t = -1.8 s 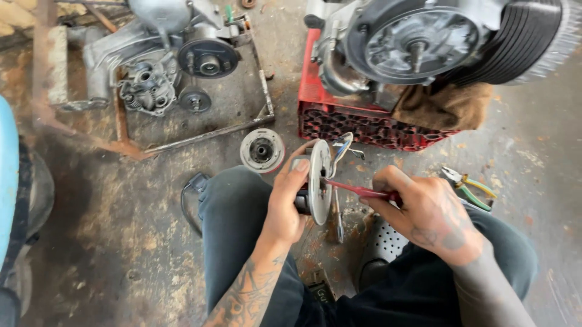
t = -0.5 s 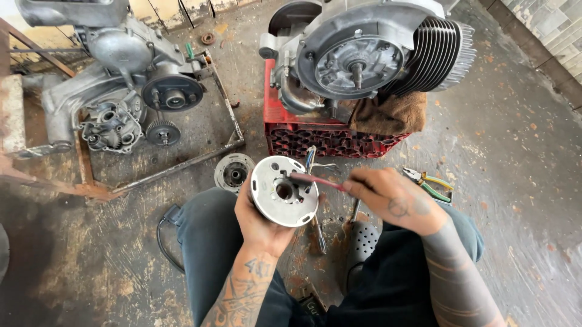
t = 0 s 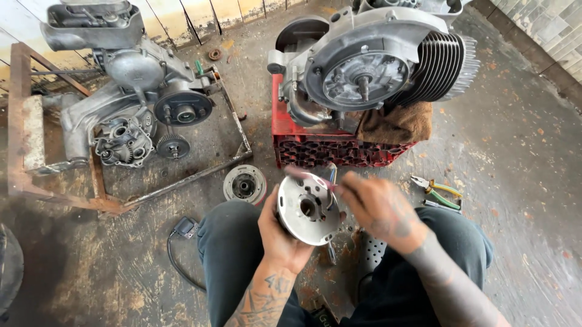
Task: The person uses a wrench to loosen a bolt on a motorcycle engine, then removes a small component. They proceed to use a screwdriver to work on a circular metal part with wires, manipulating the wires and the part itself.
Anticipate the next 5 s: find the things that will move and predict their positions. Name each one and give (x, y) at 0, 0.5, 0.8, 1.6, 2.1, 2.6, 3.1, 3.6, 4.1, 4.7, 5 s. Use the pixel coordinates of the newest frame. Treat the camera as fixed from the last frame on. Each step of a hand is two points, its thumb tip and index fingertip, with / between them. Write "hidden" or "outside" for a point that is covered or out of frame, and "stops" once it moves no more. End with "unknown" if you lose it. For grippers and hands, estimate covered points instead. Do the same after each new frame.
round metal stator plate with wires: (308, 209) (302, 202) (292, 202) (275, 198) (247, 197) (259, 186) (261, 184) (262, 185) (282, 192) stops
red toothbrush: (331, 187) (311, 213) (315, 212) (289, 202) (289, 182) (301, 175) (293, 207) (300, 205) (302, 178) (301, 194) (297, 203)
left hand: (275, 186)/(303, 179) (271, 187)/(294, 178) (258, 187)/(285, 172) (242, 184)/(266, 175) (213, 190)/(238, 170) (227, 177)/(250, 159) (227, 178)/(253, 156) (227, 181)/(251, 161) (251, 178)/(275, 168) (251, 177)/(274, 176) (252, 183)/(276, 186)
right hand: (340, 195)/(340, 200) (326, 214)/(328, 214) (327, 214)/(327, 211) (302, 201)/(305, 206) (298, 188)/(311, 184) (308, 183)/(318, 176) (310, 207)/(325, 203) (312, 211)/(321, 208) (313, 190)/(321, 190) (312, 197)/(319, 201) (310, 205)/(316, 207)

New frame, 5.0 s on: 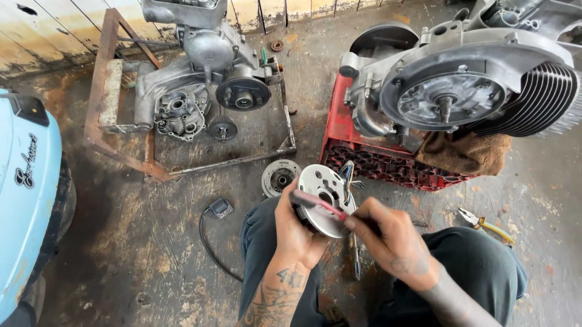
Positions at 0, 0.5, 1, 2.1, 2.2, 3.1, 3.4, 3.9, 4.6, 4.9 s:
red toothbrush: (338, 213) (351, 186) (343, 203) (338, 206) (338, 211) (349, 186) (346, 195) (348, 188) (346, 182) (343, 192)
left hand: (295, 183)/(318, 191) (297, 177)/(315, 176) (293, 176)/(316, 175) (287, 177)/(310, 173) (287, 179)/(309, 175) (289, 181)/(315, 166) (291, 183)/(318, 171) (290, 184)/(315, 174) (290, 181)/(313, 170) (293, 181)/(320, 175)
right hand: (351, 219)/(357, 222) (359, 199)/(368, 205) (355, 212)/(361, 218) (350, 212)/(358, 216) (351, 213)/(358, 219) (355, 196)/(366, 199) (353, 204)/(363, 207) (355, 203)/(364, 205) (353, 196)/(365, 200) (353, 203)/(363, 206)

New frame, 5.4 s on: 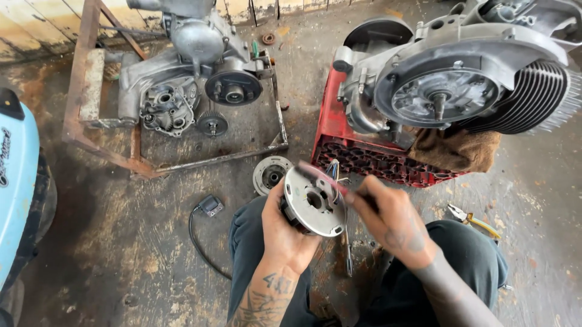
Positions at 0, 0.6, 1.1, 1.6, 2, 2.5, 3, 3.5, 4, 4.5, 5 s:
round metal stator plate with wires: (315, 201) (314, 200) (311, 200) (311, 200) (313, 196) (316, 196) (320, 196) (319, 198) (314, 199) (305, 195) (304, 192)
red toothbrush: (339, 189) (335, 201) (342, 181) (334, 204) (332, 199) (328, 215) (339, 191) (344, 178) (338, 222) (342, 219) (357, 210)
left hand: (282, 184)/(309, 171) (283, 181)/(311, 171) (281, 176)/(304, 171) (279, 182)/(306, 172) (281, 180)/(303, 186) (288, 174)/(308, 175) (293, 175)/(309, 176) (292, 177)/(308, 177) (282, 184)/(313, 172) (275, 185)/(300, 169) (268, 188)/(291, 167)
right hand: (349, 205)/(359, 206) (346, 210)/(356, 212) (353, 193)/(360, 201) (343, 212)/(353, 213) (342, 209)/(351, 208) (339, 218)/(347, 219) (347, 202)/(357, 202) (352, 191)/(362, 196) (350, 229)/(356, 227) (359, 226)/(366, 225) (361, 235)/(368, 233)

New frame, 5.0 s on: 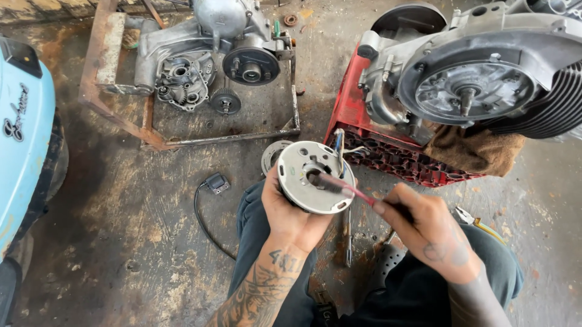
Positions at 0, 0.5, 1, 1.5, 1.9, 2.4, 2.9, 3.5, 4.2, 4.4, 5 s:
round metal stator plate with wires: (316, 177) (311, 181) (314, 179) (318, 182) (321, 181) (333, 190) (325, 185) (331, 190) (345, 206) (343, 204) (327, 193)
red toothbrush: (369, 200) (367, 217) (390, 187) (392, 200) (381, 191) (385, 182) (399, 194) (375, 194) (372, 195) (368, 199) (362, 233)
left hand: (280, 169)/(305, 151) (279, 169)/(301, 150) (280, 169)/(304, 151) (285, 169)/(308, 156) (287, 169)/(311, 158) (304, 175)/(313, 179) (294, 171)/(312, 165) (298, 186)/(322, 171) (313, 192)/(341, 183) (315, 191)/(338, 189) (294, 186)/(318, 172)
right hand: (372, 225)/(378, 224) (382, 223)/(389, 225) (400, 199)/(409, 201) (404, 215)/(417, 223) (394, 208)/(415, 218) (392, 194)/(402, 200) (410, 208)/(423, 212) (386, 210)/(397, 216) (380, 212)/(385, 215) (377, 218)/(382, 218) (373, 246)/(379, 244)

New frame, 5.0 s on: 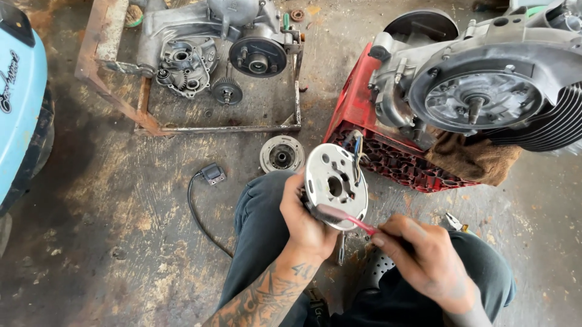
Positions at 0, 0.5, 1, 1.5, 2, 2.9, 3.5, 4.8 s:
round metal stator plate with wires: (335, 186) (329, 182) (317, 176) (319, 177) (318, 175) (335, 184) (360, 210) (357, 200)
red toothbrush: (367, 229) (373, 220) (369, 229) (397, 202) (392, 208) (398, 198) (402, 204) (405, 225)
left hand: (303, 177)/(328, 165) (292, 173)/(320, 156) (279, 167)/(300, 150) (284, 167)/(302, 152) (283, 166)/(303, 151) (302, 170)/(328, 162) (334, 180)/(368, 185) (332, 174)/(360, 176)
right hand: (378, 242)/(383, 240) (384, 240)/(388, 238) (384, 242)/(389, 239) (405, 221)/(411, 220) (404, 228)/(410, 227) (406, 212)/(416, 218) (405, 217)/(416, 215) (412, 236)/(422, 227)

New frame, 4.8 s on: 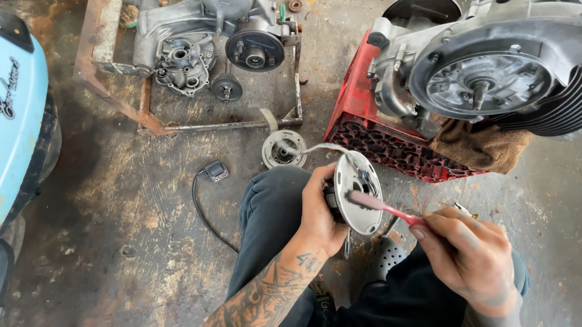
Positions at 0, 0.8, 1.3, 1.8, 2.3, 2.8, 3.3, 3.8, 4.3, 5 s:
round metal stator plate with wires: (356, 193) (337, 181) (337, 179) (343, 184) (372, 206) (381, 214) (355, 192) (348, 187) stops
red toothbrush: (406, 217) (411, 210) (411, 202) (415, 208) (418, 193) (400, 237) (401, 250) (433, 240) (427, 217) (428, 212)
left hand: (329, 167)/(359, 168) (301, 165)/(329, 154) (300, 163)/(328, 150) (307, 170)/(334, 159) (341, 180)/(375, 180) (352, 188)/(381, 190) (326, 177)/(347, 169) (313, 166)/(343, 165) stops
right hand: (413, 228)/(423, 219) (423, 226)/(430, 227) (424, 219)/(433, 221) (426, 228)/(440, 235) (428, 210)/(433, 208) (411, 250)/(417, 240) (416, 265)/(422, 258) (450, 254)/(457, 248) (440, 230)/(449, 228) (441, 227)/(451, 223)

